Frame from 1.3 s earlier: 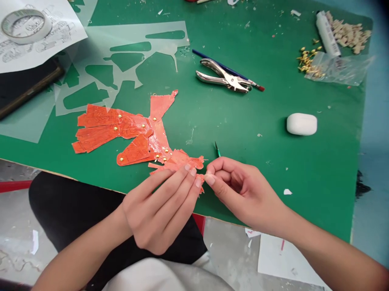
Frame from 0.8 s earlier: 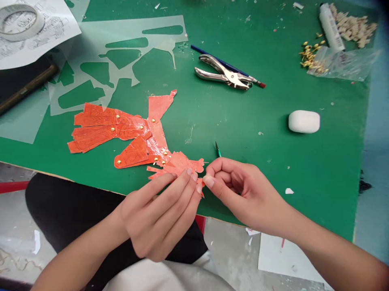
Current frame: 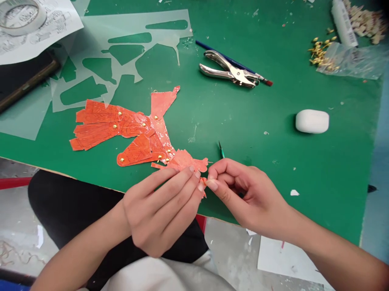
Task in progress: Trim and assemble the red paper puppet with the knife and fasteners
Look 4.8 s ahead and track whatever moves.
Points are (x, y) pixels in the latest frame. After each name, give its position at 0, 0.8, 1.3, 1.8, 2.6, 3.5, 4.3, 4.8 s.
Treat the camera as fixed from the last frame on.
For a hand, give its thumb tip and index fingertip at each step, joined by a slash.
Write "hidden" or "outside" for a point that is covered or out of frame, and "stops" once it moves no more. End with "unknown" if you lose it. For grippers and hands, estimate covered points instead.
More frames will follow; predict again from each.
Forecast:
left hand: (188, 206)/(201, 189) (189, 201)/(199, 187) (190, 203)/(200, 188) (195, 199)/(201, 186) (191, 203)/(199, 189) (187, 215)/(199, 194) (189, 202)/(198, 186) (191, 201)/(202, 182)
right hand: (203, 186)/(211, 190) (206, 180)/(213, 189) (207, 179)/(209, 184) (205, 183)/(211, 186) (205, 188)/(201, 181) (204, 195)/(202, 191) (207, 184)/(206, 185) (207, 189)/(206, 189)

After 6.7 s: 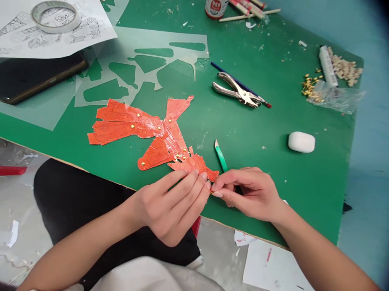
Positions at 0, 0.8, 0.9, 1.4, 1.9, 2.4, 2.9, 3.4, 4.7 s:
red paper puppet: (167, 137) (166, 136) (165, 136) (160, 133) stops
left hand: (196, 207)/(208, 186) (209, 194)/(210, 183) (207, 193)/(208, 186) (211, 194)/(219, 183) (203, 184)/(214, 180) (203, 182)/(215, 180) (204, 183)/(214, 180) (204, 184)/(215, 181) (203, 189)/(217, 186)
right hand: (212, 192)/(213, 193) (223, 186)/(225, 186) (218, 190)/(222, 186) (219, 186)/(218, 187) (221, 183)/(220, 184) (216, 186)/(213, 187) (212, 188)/(213, 189) (209, 188)/(216, 188) (213, 185)/(216, 185)

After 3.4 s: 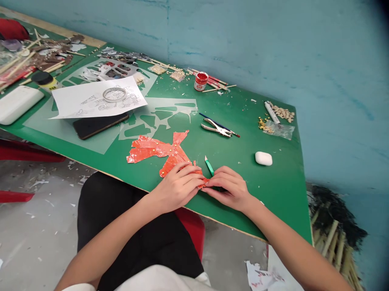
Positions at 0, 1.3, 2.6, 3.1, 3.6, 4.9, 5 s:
left hand: (199, 185)/(206, 182) (199, 189)/(207, 186) (196, 186)/(206, 182) (199, 189)/(207, 185) (200, 189)/(201, 190) (198, 193)/(199, 192) (199, 194)/(200, 193)

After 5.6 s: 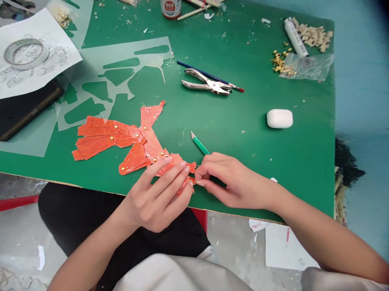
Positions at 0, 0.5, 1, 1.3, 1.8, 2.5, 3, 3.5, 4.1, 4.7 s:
red paper puppet: (144, 143) (144, 143) (144, 143) (144, 143) (141, 143) (140, 144) (143, 145) (154, 138) (150, 141) (150, 142)
left hand: (187, 187)/(189, 186) (188, 186)/(188, 188) (187, 187)/(187, 189) (187, 186)/(186, 189) (190, 181)/(191, 178) (177, 194)/(183, 192) (125, 140)/(132, 134) (150, 122)/(139, 113) (138, 113)/(145, 115) (136, 114)/(145, 117)
right hand: (199, 181)/(200, 186) (200, 180)/(201, 186) (200, 180)/(201, 186) (202, 182)/(202, 187) (206, 171)/(205, 173) (213, 156)/(209, 163) (210, 150)/(206, 156) (156, 110)/(137, 98) (148, 103)/(145, 106) (150, 104)/(148, 110)

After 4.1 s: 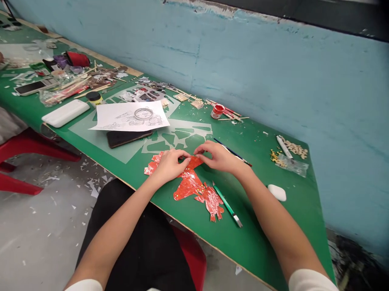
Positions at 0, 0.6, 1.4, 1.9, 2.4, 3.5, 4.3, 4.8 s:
right hand: (198, 156)/(195, 156) (199, 157)/(195, 159) (199, 158)/(196, 160) (200, 158)/(197, 162) (197, 159)/(197, 162) (206, 161)/(198, 164) (204, 161)/(198, 165) (202, 160)/(198, 165)

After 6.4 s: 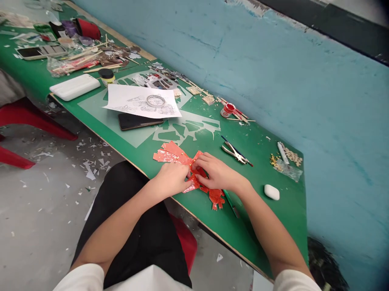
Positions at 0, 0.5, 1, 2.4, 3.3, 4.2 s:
red paper puppet: (191, 171) (193, 172) (197, 167) (200, 169) stops
left hand: (189, 181)/(187, 180) (190, 179)/(188, 177) (198, 162)/(196, 166) (191, 159)/(194, 159) (192, 160)/(192, 161) (192, 161)/(191, 162)
right hand: (199, 175)/(195, 174) (200, 178)/(203, 179) (200, 158)/(200, 163) (201, 160)/(203, 164) stops

